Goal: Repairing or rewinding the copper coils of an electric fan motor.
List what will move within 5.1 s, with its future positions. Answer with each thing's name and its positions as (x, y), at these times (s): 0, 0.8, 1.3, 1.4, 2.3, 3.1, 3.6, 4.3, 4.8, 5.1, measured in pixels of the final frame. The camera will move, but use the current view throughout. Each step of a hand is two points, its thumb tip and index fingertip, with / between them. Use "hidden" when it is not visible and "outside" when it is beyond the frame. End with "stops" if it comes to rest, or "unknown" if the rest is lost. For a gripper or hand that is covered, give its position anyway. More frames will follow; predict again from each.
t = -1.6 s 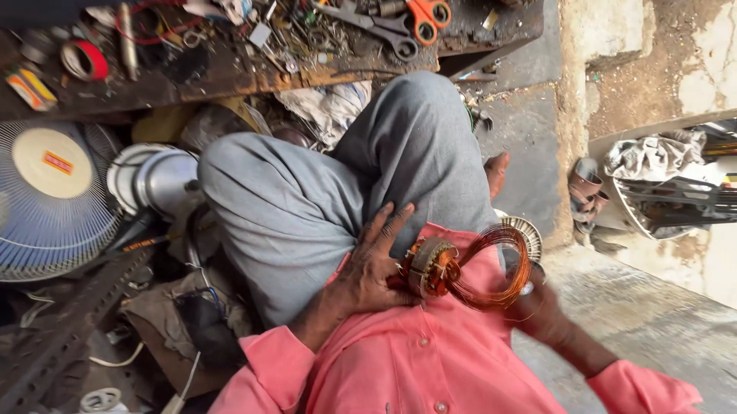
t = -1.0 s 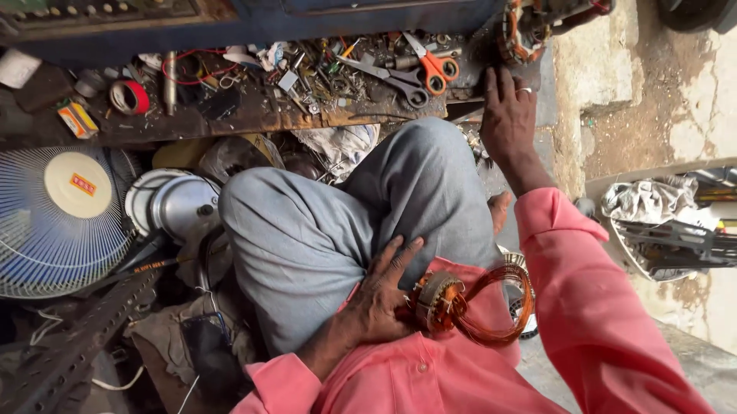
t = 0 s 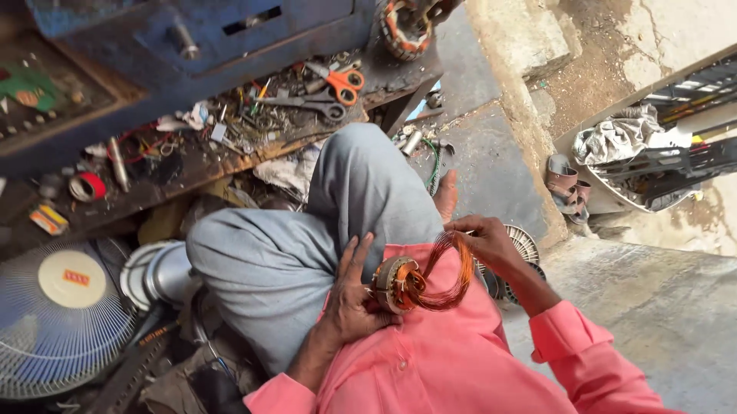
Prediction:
loop of copper wire: (443, 273) (436, 276) (437, 273) (440, 275) (457, 282) (452, 286) (450, 281) (456, 282) (454, 278) (447, 280)
left hand: (403, 326)/(395, 298) (403, 327)/(395, 294) (405, 327)/(396, 291) (403, 324)/(387, 277) (397, 293)/(388, 280) (396, 292)/(390, 271) (401, 298)/(389, 274) (399, 318)/(392, 280) (404, 310)/(393, 275) (402, 307)/(389, 278)
right hand: (454, 232)/(448, 225) (446, 240)/(442, 232) (449, 230)/(447, 223) (461, 226)/(457, 220) (452, 316)/(441, 289) (444, 305)/(445, 298) (435, 312)/(431, 298) (430, 303)/(419, 287) (426, 297)/(418, 283) (417, 308)/(417, 292)

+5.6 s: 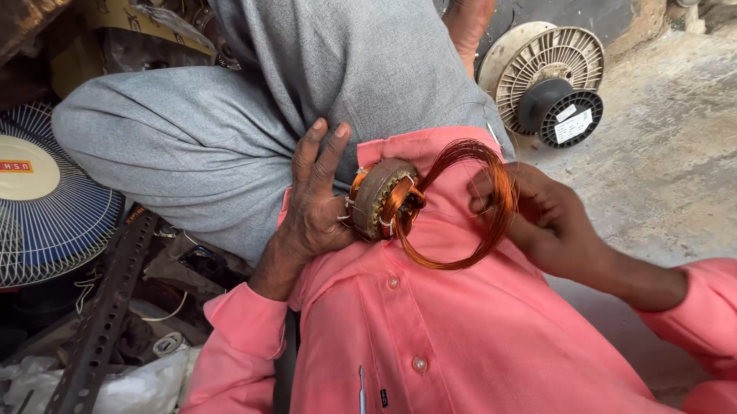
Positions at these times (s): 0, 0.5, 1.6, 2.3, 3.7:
fan motor stator with copper windings: (383, 200) (381, 200) (395, 191) (402, 186) (395, 186)
loop of copper wire: (457, 205) (453, 203) (473, 179) (480, 167) (472, 161)
left hand: (389, 210)/(372, 184) (388, 213)/(371, 184) (392, 228)/(382, 189) (400, 234)/(386, 196) (395, 233)/(378, 197)
right hand: (488, 216)/(478, 199) (458, 237)/(443, 220) (450, 223)/(421, 208) (446, 208)/(439, 192) (432, 208)/(421, 184)

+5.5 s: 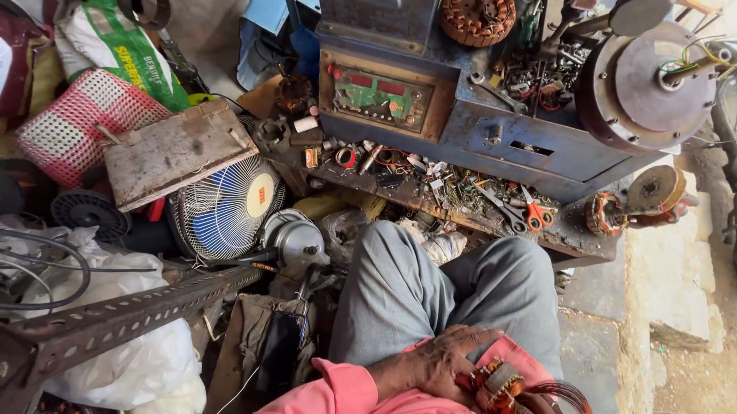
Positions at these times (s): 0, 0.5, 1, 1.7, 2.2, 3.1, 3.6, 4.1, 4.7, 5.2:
fan motor stator with copper windings: (497, 386) (503, 383) (498, 375) (490, 364) (482, 388) (479, 393) (484, 390) (479, 397) (484, 394) (484, 387)
loop of copper wire: hidden hidden hidden (556, 387) outside outside outside outside stops
left hand: (474, 409)/(482, 383) (480, 412)/(473, 383) (483, 362)/(482, 359) (463, 354)/(475, 356) (455, 381)/(469, 384) (469, 387)/(474, 382) (476, 387)/(467, 377) (471, 387)/(456, 374) (477, 392)/(470, 382) (482, 391)/(477, 379)

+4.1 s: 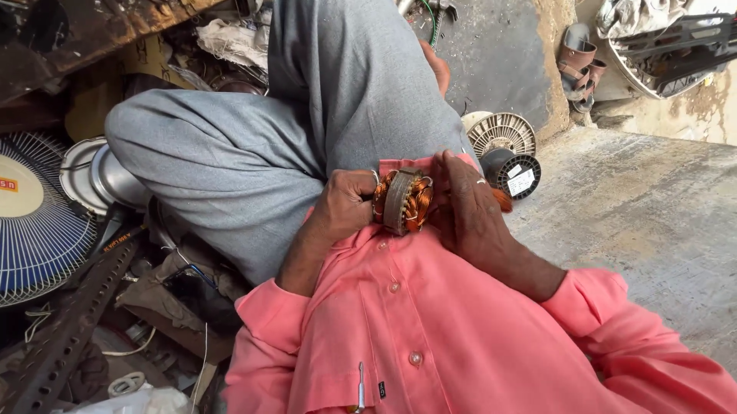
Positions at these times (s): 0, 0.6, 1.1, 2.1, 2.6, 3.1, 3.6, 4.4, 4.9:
fan motor stator with copper windings: (402, 201) (400, 203) (396, 197) (386, 191) (389, 200) (387, 201) (388, 194) (396, 199) (393, 210)
loop of copper wire: (495, 200) (501, 194) (501, 186) (463, 164) (460, 181) (454, 177) (465, 186) (503, 182) hidden
left hand: (388, 200)/(368, 200) (394, 206)/(382, 200) (396, 203)/(385, 194) (387, 196)/(380, 187) (385, 196)/(380, 192) (381, 195)/(376, 195) (384, 197)/(380, 193) (394, 200)/(384, 195) (391, 215)/(391, 206)
right hand: (429, 210)/(446, 161) (428, 219)/(428, 200) (427, 213)/(428, 201) (438, 217)/(412, 193) (431, 216)/(410, 208) (425, 215)/(406, 216) (443, 234)/(426, 220) (437, 215)/(427, 193) (432, 224)/(434, 215)

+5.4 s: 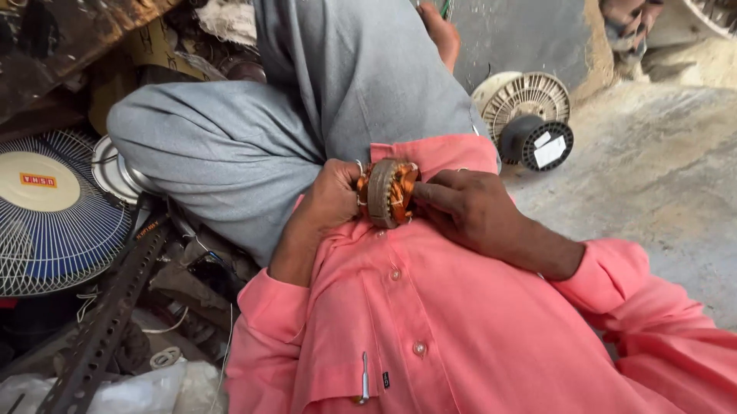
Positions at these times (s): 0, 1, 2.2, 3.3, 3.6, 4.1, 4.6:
loop of copper wire: hidden hidden (428, 197) (467, 211) (451, 203) hidden hidden
left hand: (383, 199)/(384, 189) (380, 193)/(380, 183) (395, 212)/(392, 196) (390, 213)/(391, 199) (390, 209)/(389, 196) (394, 205)/(390, 190) (396, 193)/(390, 185)
right hand: (422, 214)/(414, 193) (414, 211)/(410, 187) (447, 219)/(440, 194) (426, 152)/(421, 138) (443, 139)/(425, 118) (427, 209)/(423, 175) (428, 207)/(428, 183)

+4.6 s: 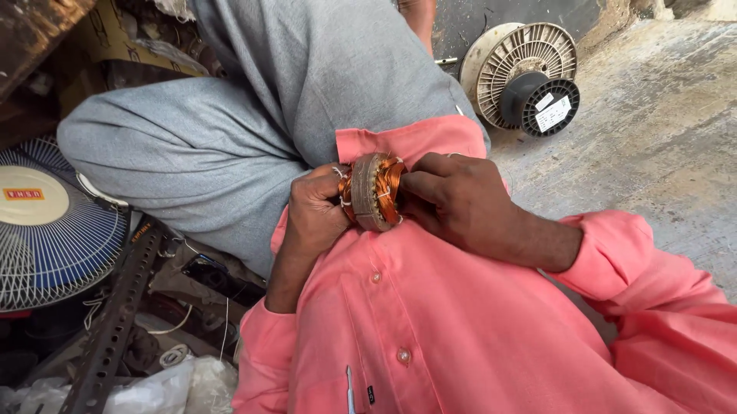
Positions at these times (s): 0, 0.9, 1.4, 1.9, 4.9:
left hand: (372, 194)/(365, 187) (371, 195)/(367, 187) (375, 198)/(369, 189) (373, 198)/(364, 195) (379, 189)/(381, 168)
right hand: (404, 210)/(401, 184) (418, 218)/(398, 190) (409, 209)/(410, 193) (418, 221)/(407, 203) (414, 216)/(404, 199)

